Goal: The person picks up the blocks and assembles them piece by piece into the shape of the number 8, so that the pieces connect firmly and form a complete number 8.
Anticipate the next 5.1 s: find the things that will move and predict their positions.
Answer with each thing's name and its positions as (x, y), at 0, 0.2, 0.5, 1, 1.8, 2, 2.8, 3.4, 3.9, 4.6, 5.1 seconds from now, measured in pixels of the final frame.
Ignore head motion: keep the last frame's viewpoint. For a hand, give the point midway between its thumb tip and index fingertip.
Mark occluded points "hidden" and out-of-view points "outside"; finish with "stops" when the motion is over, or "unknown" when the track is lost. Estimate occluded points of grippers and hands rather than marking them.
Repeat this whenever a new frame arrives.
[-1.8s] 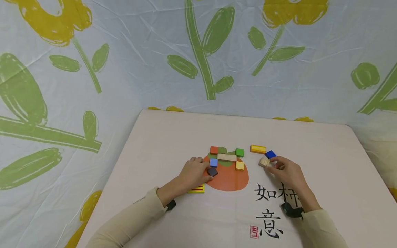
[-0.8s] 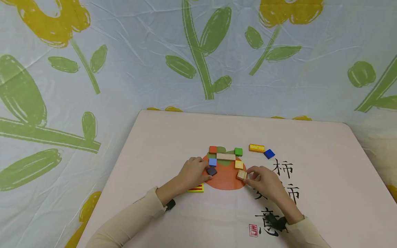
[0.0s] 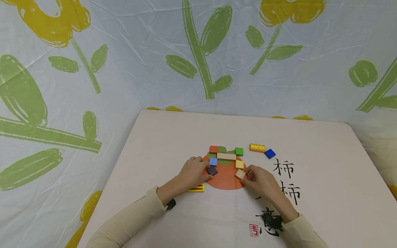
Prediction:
left hand: (211, 175) (211, 176) (211, 176) (210, 176) (211, 176) (211, 176) (211, 176) (198, 179) (195, 189) (195, 191) (198, 188)

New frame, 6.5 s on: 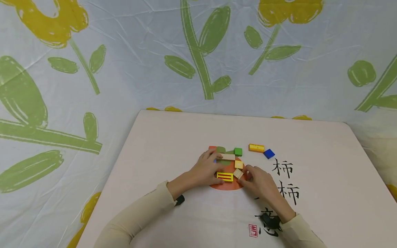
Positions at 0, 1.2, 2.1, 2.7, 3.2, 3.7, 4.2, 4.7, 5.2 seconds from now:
dark blue square block: (269, 154) (269, 154) (269, 154) (269, 153) (269, 153) (269, 150) (252, 138) (241, 139) (238, 142)
right hand: (243, 179) (242, 179) (274, 154) (273, 156) (273, 157) (274, 152) (256, 140) (245, 139) (242, 140)

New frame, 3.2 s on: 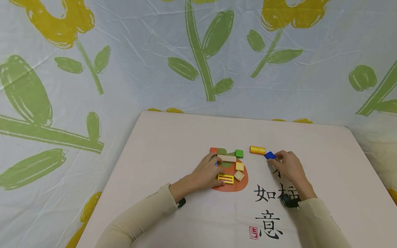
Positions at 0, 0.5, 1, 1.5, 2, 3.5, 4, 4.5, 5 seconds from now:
dark blue square block: (270, 156) (271, 152) (253, 141) (242, 141) (239, 144) stops
right hand: (274, 160) (275, 154) (258, 143) (246, 141) (243, 142) stops

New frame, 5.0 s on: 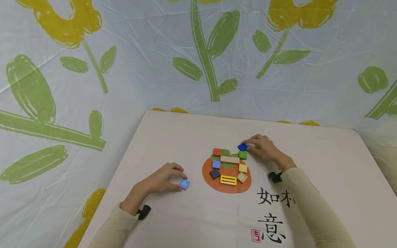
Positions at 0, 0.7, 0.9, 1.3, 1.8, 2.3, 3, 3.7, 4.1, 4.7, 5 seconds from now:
light blue patterned square block: (184, 184) (184, 184) (186, 177) (197, 153) (214, 142) (219, 143) stops
left hand: (184, 187) (184, 185) (186, 178) (197, 154) (215, 142) (219, 143) stops
right hand: (247, 146) (247, 146) (247, 147) (247, 147) (247, 146) (247, 146) (247, 147) (247, 146) (250, 143) (264, 143) (266, 145)

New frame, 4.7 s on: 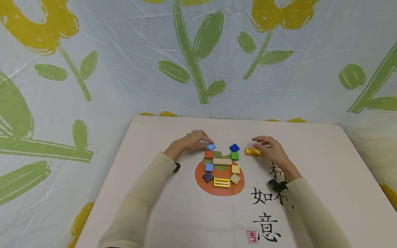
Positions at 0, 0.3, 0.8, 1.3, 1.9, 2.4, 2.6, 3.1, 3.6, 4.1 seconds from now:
yellow-orange rectangular block: (252, 152) (252, 152) (252, 152) (253, 151) (253, 151) (252, 150) (249, 147) (233, 142) (224, 142) (223, 143)
right hand: (254, 142) (256, 144) (256, 147) (254, 152) (254, 153) (254, 151) (251, 148) (235, 143) (226, 143) (224, 144)

